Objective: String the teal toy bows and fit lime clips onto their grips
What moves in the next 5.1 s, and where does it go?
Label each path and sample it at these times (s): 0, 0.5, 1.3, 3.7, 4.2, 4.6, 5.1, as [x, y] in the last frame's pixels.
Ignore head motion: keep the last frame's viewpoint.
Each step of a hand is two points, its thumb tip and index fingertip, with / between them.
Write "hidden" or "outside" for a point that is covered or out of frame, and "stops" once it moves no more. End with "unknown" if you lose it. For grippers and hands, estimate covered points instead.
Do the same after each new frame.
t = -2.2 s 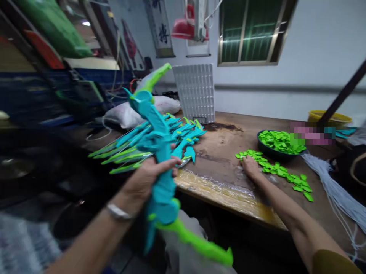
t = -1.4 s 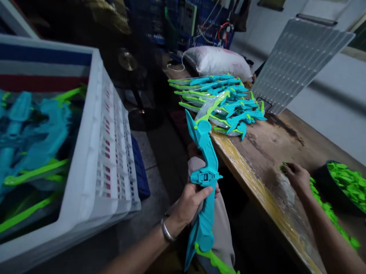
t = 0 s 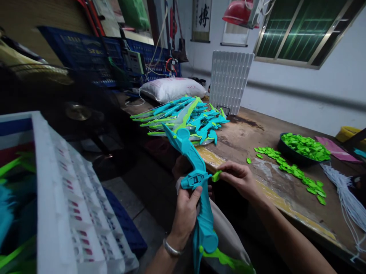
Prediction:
teal toy bow with lime tips: [199, 183] [199, 170] [211, 177] [228, 176] [190, 148] [177, 162] [187, 174]
small lime clip: [216, 176] [209, 164] [217, 168] hidden hidden hidden hidden
small lime clip: [249, 161] [249, 161] [249, 161] hidden hidden hidden [202, 171]
left hand: [202, 182]/[197, 176] [210, 170]/[208, 161] [219, 177]/[220, 170] [231, 171]/[227, 174] [187, 143]/[192, 145] [166, 154]/[181, 143] [183, 172]/[187, 160]
right hand: [220, 173]/[217, 171] [206, 157]/[206, 163] [211, 163]/[213, 166] [227, 168]/[225, 167] [242, 162]/[245, 162] [243, 157]/[241, 160] [206, 174]/[198, 173]

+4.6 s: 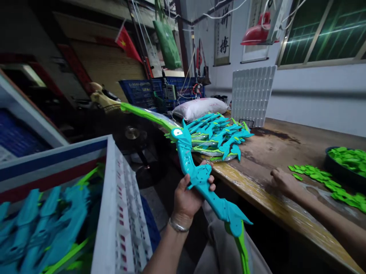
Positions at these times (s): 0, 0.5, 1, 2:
teal toy bow with lime tips: [200, 180] [209, 193] [201, 202] [207, 197]
small lime clip: hidden [224, 192] [202, 192] [205, 196]
left hand: [189, 173]/[204, 161] [205, 191]/[210, 178] [204, 197]/[208, 190] unknown
right hand: [274, 177]/[271, 179] [229, 195]/[220, 193] [209, 191]/[204, 191] [216, 196]/[212, 195]

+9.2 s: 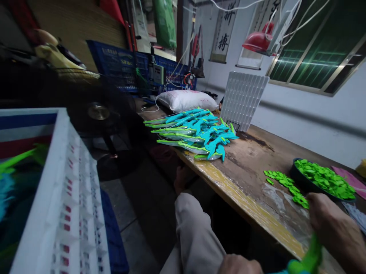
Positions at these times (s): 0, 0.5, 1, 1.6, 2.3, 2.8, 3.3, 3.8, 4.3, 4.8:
teal toy bow with lime tips: [300, 265] outside outside [184, 243] [176, 234] [172, 229] [174, 236] [177, 244] [180, 249] [178, 250]
white bowstring: hidden hidden hidden [171, 217] hidden hidden [183, 201] [185, 205] [188, 212] [181, 202]

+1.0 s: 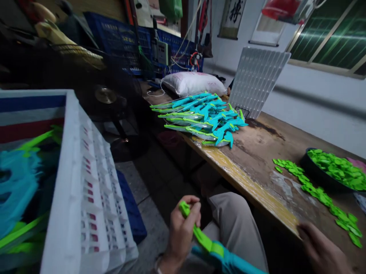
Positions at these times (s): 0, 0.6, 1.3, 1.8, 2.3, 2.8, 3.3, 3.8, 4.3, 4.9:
teal toy bow with lime tips: [220, 253] [195, 220] [188, 213] [183, 208] [186, 214] [189, 221] [191, 225] stops
white bowstring: hidden [182, 197] hidden hidden [195, 183] [195, 187] [198, 194] [191, 184] [192, 187] [190, 188]
left hand: [200, 203]/[198, 204] [192, 208]/[189, 188] unknown
right hand: [283, 217]/[279, 222] [191, 191]/[187, 203] [187, 195]/[181, 207] [186, 193]/[176, 202] [197, 170]/[191, 175] [202, 176]/[200, 181] [191, 180]/[196, 186] [193, 185]/[194, 192] [195, 185]/[198, 192] [194, 191]/[188, 186]

